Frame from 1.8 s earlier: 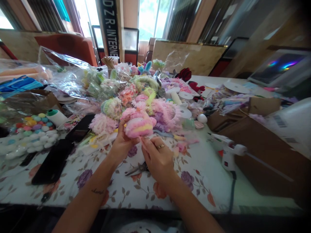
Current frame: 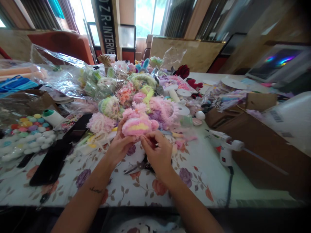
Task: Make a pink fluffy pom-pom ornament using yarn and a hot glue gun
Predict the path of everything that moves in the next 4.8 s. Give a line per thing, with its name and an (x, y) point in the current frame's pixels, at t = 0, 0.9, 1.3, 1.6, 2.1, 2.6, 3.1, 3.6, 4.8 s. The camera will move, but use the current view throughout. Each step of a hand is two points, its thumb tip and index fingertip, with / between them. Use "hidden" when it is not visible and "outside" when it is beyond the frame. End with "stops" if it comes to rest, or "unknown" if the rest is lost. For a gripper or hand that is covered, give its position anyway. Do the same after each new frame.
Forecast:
pink and yellow fluffy yarn ornament: (138, 126) (145, 136) (146, 137) (146, 138) (145, 140) stops
left hand: (137, 136)/(128, 115) (144, 136)/(140, 126) (144, 136)/(141, 128) (142, 135)/(141, 127) (143, 138)/(141, 129) (143, 140)/(139, 131) (144, 143)/(139, 131) (143, 143)/(139, 132) (142, 139)/(141, 128)
right hand: (143, 136)/(144, 141) (150, 136)/(151, 128) (151, 136)/(153, 130) (149, 138)/(152, 130) (147, 141)/(151, 131) (147, 141)/(149, 134) (146, 143)/(149, 134) (144, 145)/(148, 134) (147, 139)/(149, 133)

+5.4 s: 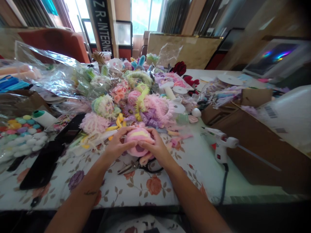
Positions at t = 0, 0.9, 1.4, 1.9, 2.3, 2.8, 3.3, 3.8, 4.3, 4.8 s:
pink and yellow fluffy yarn ornament: (139, 141) (139, 140) (139, 140) (137, 140) (136, 140) (136, 141) (138, 138) (136, 137) (145, 138) (146, 136)
left hand: (137, 141)/(135, 129) (136, 142)/(136, 126) (135, 142)/(135, 127) (136, 140)/(134, 128) (136, 139)/(133, 128) (138, 140)/(134, 130) (135, 135)/(136, 126) (130, 135)/(132, 124) (146, 147)/(148, 128) (149, 147)/(150, 128)
right hand: (139, 141)/(143, 133) (140, 138)/(144, 131) (139, 139)/(144, 132) (139, 139)/(142, 133) (137, 140)/(142, 134) (138, 141)/(142, 133) (142, 136)/(145, 132) (140, 137)/(144, 132) (149, 131)/(149, 130) (152, 129)/(151, 131)

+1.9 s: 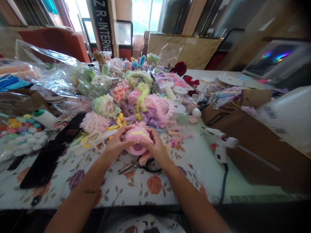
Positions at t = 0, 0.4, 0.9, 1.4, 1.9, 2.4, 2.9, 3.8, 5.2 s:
pink and yellow fluffy yarn ornament: (138, 140) (136, 140) (137, 141) (139, 138) (137, 137) (146, 138) (147, 136) (147, 136) (149, 127)
left hand: (137, 140)/(134, 128) (136, 139)/(134, 128) (139, 139)/(134, 130) (136, 135)/(137, 126) (131, 135)/(132, 124) (146, 147)/(149, 128) (149, 146)/(151, 128) (150, 150)/(151, 130) unknown
right hand: (140, 139)/(143, 132) (138, 140)/(142, 134) (139, 140)/(143, 133) (143, 135)/(145, 131) (141, 136)/(145, 132) (150, 131)/(150, 130) (152, 129)/(151, 131) (151, 130)/(151, 129) (158, 134)/(157, 124)

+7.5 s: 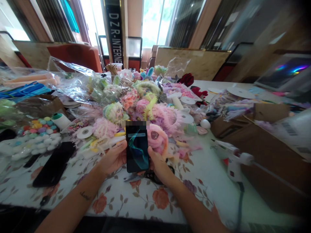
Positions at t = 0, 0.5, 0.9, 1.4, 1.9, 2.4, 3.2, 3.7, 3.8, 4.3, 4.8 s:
black smartphone: (137, 147) (137, 146) (140, 153) (137, 146) (134, 141) (135, 143) (137, 145) (138, 147) (138, 147) (141, 153) (141, 153)
left hand: (128, 141)/(134, 141) (128, 140)/(136, 140) (134, 145)/(140, 145) (128, 139)/(135, 139) (124, 136)/(132, 135) (127, 137)/(135, 137) (127, 139)/(136, 138) (128, 140)/(137, 139) (129, 141)/(138, 140) (134, 145)/(142, 146) (134, 146)/(142, 145)
right hand: (146, 146)/(139, 159) (154, 153)/(152, 147) (141, 152)/(138, 141) (154, 154)/(152, 145) (150, 156)/(144, 148) (150, 156)/(145, 148) (149, 159)/(140, 156) (153, 157)/(147, 153) (153, 156)/(149, 150) (153, 154)/(150, 147) (154, 153)/(151, 146)

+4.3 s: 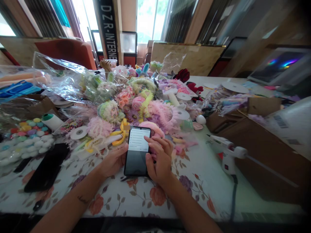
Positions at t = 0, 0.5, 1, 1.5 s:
black smartphone: (138, 151) (138, 152) (134, 145) (133, 145)
left hand: (129, 144)/(138, 144) (130, 145)/(138, 144) (124, 138)/(132, 136) (124, 138)/(132, 136)

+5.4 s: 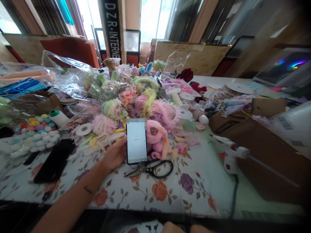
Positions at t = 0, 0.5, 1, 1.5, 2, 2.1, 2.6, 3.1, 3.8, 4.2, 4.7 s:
left hand: (128, 136)/(134, 134) (127, 136)/(135, 134) (127, 135)/(136, 134) (127, 135)/(134, 135) (127, 135)/(134, 134) (127, 135)/(134, 134) (127, 136)/(134, 135) (128, 136)/(136, 135) (130, 138)/(138, 135) (131, 139)/(140, 137) (130, 139)/(139, 139)

